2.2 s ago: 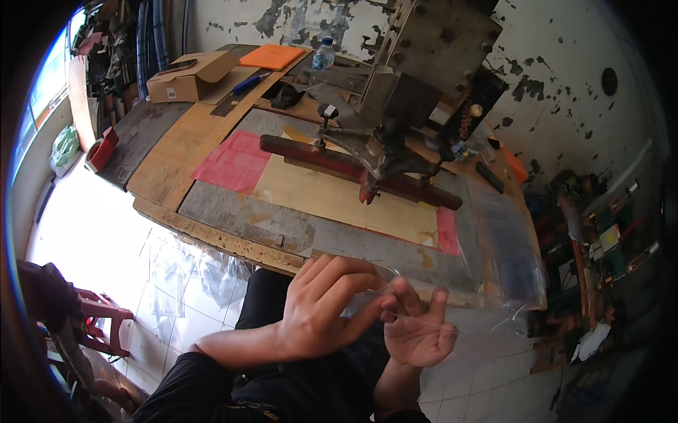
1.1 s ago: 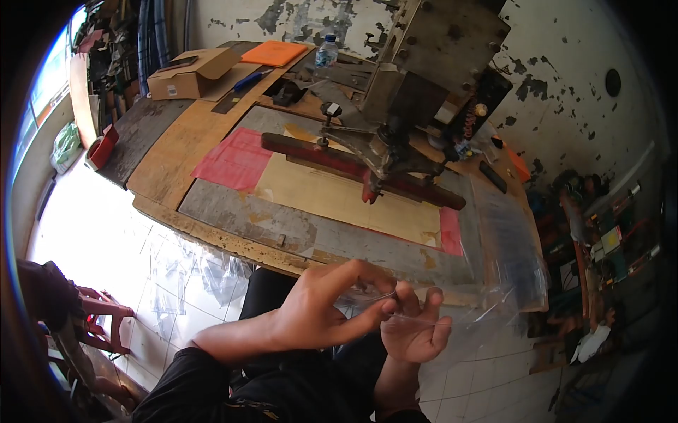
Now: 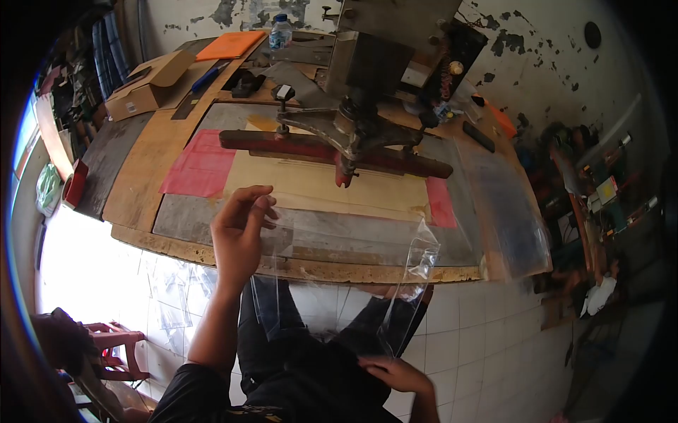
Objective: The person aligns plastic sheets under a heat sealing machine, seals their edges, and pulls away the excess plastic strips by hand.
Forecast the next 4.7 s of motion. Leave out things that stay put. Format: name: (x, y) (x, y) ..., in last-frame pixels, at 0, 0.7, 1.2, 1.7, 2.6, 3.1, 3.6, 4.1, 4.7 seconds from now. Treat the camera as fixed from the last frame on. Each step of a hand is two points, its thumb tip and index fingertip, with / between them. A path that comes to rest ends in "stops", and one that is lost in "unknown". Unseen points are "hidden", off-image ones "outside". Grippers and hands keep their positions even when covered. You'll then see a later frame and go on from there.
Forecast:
clear plastic sheet: (344, 277) (348, 285) (355, 285) (354, 285) (349, 273) (347, 263) (354, 264) (349, 270) (349, 289)
left hand: (264, 199)/(268, 189) (271, 217)/(280, 216) (292, 246)/(291, 239) (298, 225)/(302, 225) (301, 244)/(318, 224) (343, 268)/(341, 229) (339, 268)/(329, 225) (335, 254)/(324, 216) (387, 275)/(385, 253)
right hand: (371, 370)/(363, 365) (416, 261)/(420, 239) (433, 250)/(431, 242) (432, 238)/(429, 235) (399, 239)/(396, 227) (353, 259)/(358, 228) (385, 263)/(402, 234) (403, 265)/(417, 240) (389, 282)/(410, 251)

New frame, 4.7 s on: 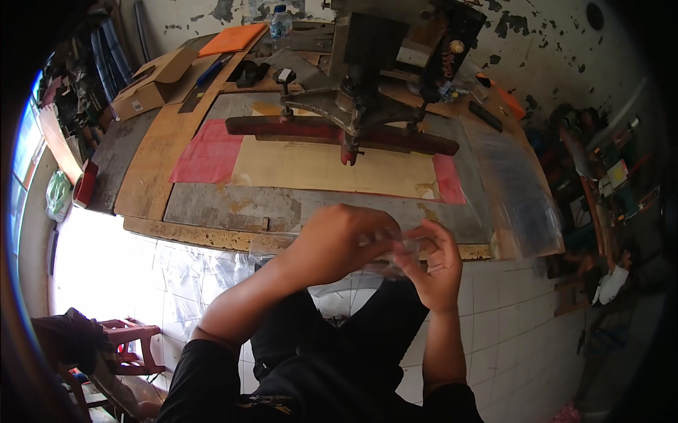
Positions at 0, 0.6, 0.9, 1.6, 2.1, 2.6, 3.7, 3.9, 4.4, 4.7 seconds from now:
clear plastic sheet: (355, 264) (364, 248) (368, 246) (377, 245) stops
left hand: (392, 248)/(390, 227) (297, 195)/(295, 180) (310, 210)/(311, 191) (323, 232)/(320, 222) (319, 229)/(326, 217) (317, 243)/(330, 207) (310, 203)/(309, 206) (311, 199)/(304, 195) (310, 199)/(299, 181) (308, 199)/(300, 177)
right hand: (396, 258)/(416, 225) (440, 211)/(444, 201) (456, 207)/(458, 205) (466, 214)/(471, 211) (466, 218)/(474, 213) (466, 218)/(474, 214) (453, 215)/(460, 207) (450, 213)/(459, 197) (444, 219)/(454, 196) (449, 216)/(459, 197)

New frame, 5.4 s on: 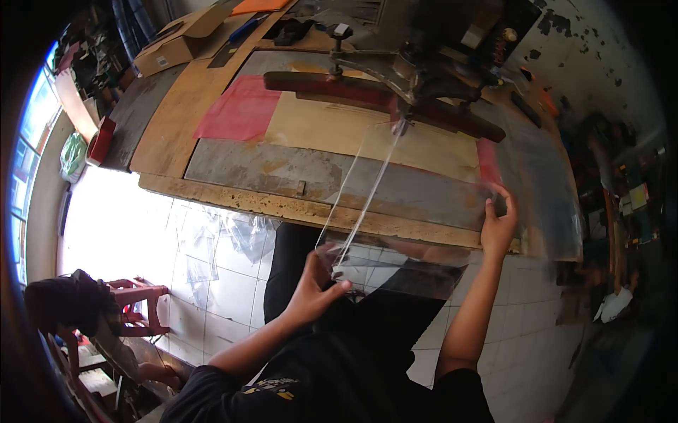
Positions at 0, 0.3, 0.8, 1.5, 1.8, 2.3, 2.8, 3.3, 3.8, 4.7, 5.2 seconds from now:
clear plastic sheet: (408, 227) (399, 231) (169, 315) hidden hidden hidden hidden hidden hidden hidden hidden
left hand: (349, 281)/(334, 248) (329, 269)/(331, 263) (140, 262)/(145, 259) (261, 261)/(261, 262) (265, 279)/(266, 278) (194, 172)/(174, 146) (373, 215)/(363, 172) (369, 206)/(364, 168) (369, 204)/(366, 152) (376, 214)/(368, 172) (367, 214)/(370, 173)
right hand: (489, 201)/(495, 186) (499, 199)/(501, 190) (513, 202)/(509, 195) (509, 203)/(507, 197) (502, 201)/(500, 196) (486, 197)/(488, 194) (467, 198)/(480, 181) (379, 204)/(414, 156) (402, 188)/(421, 151) (387, 202)/(408, 164) (406, 181)/(420, 165)

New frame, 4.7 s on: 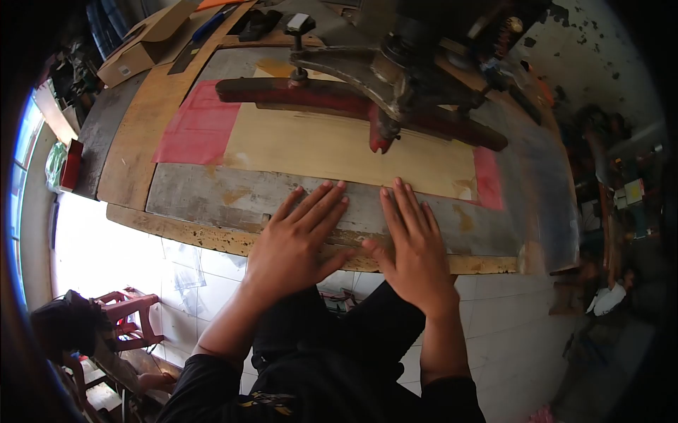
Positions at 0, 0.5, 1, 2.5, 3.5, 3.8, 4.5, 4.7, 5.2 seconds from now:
left hand: (353, 251)/(343, 200) (344, 249)/(345, 202) (345, 248)/(346, 202) (343, 250)/(345, 207) (371, 257)/(369, 221) (371, 256)/(369, 221) (370, 254)/(369, 224) (369, 254)/(370, 224) (372, 261)/(374, 223)
right hand: (366, 237)/(392, 188) (389, 209)/(407, 189) (378, 244)/(420, 199) (383, 236)/(408, 199) (373, 262)/(376, 221) (372, 261)/(376, 221) (373, 258)/(376, 220) (373, 259)/(376, 220) (387, 231)/(384, 211)

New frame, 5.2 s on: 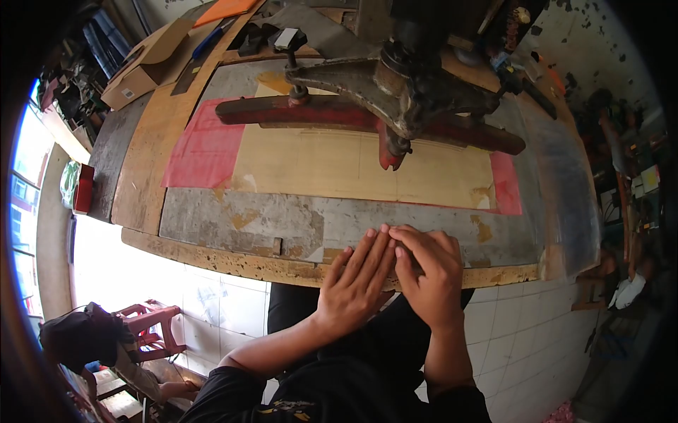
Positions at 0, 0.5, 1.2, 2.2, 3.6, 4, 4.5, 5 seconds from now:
left hand: (388, 279)/(389, 241) (384, 284)/(394, 246) (387, 289)/(391, 249) (389, 286)/(392, 256) (390, 285)/(391, 259) (390, 286)/(394, 259) (389, 284)/(389, 258) (389, 285)/(388, 260)
right hand: (401, 251)/(397, 231) (408, 247)/(412, 243) (407, 253)/(410, 255) (412, 255)/(413, 266) unknown

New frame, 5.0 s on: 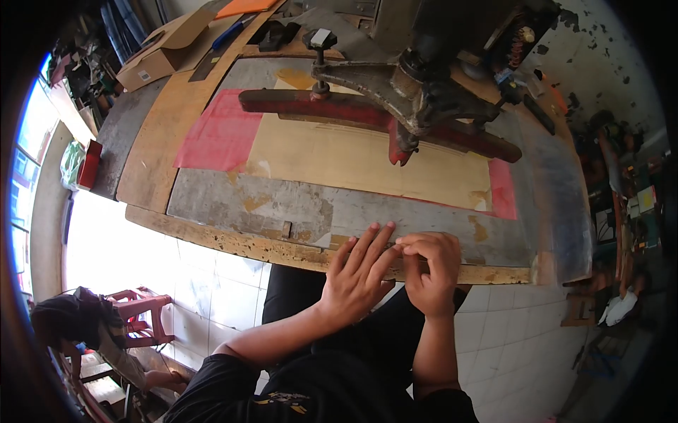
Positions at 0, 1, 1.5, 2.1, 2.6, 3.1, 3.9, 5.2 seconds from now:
right hand: (409, 246)/(409, 249) (403, 258)/(404, 252) (403, 259)/(404, 252) (405, 257)/(405, 250) (405, 256)/(404, 250) (402, 256)/(403, 248) (403, 254)/(403, 246) (428, 250)/(426, 245)

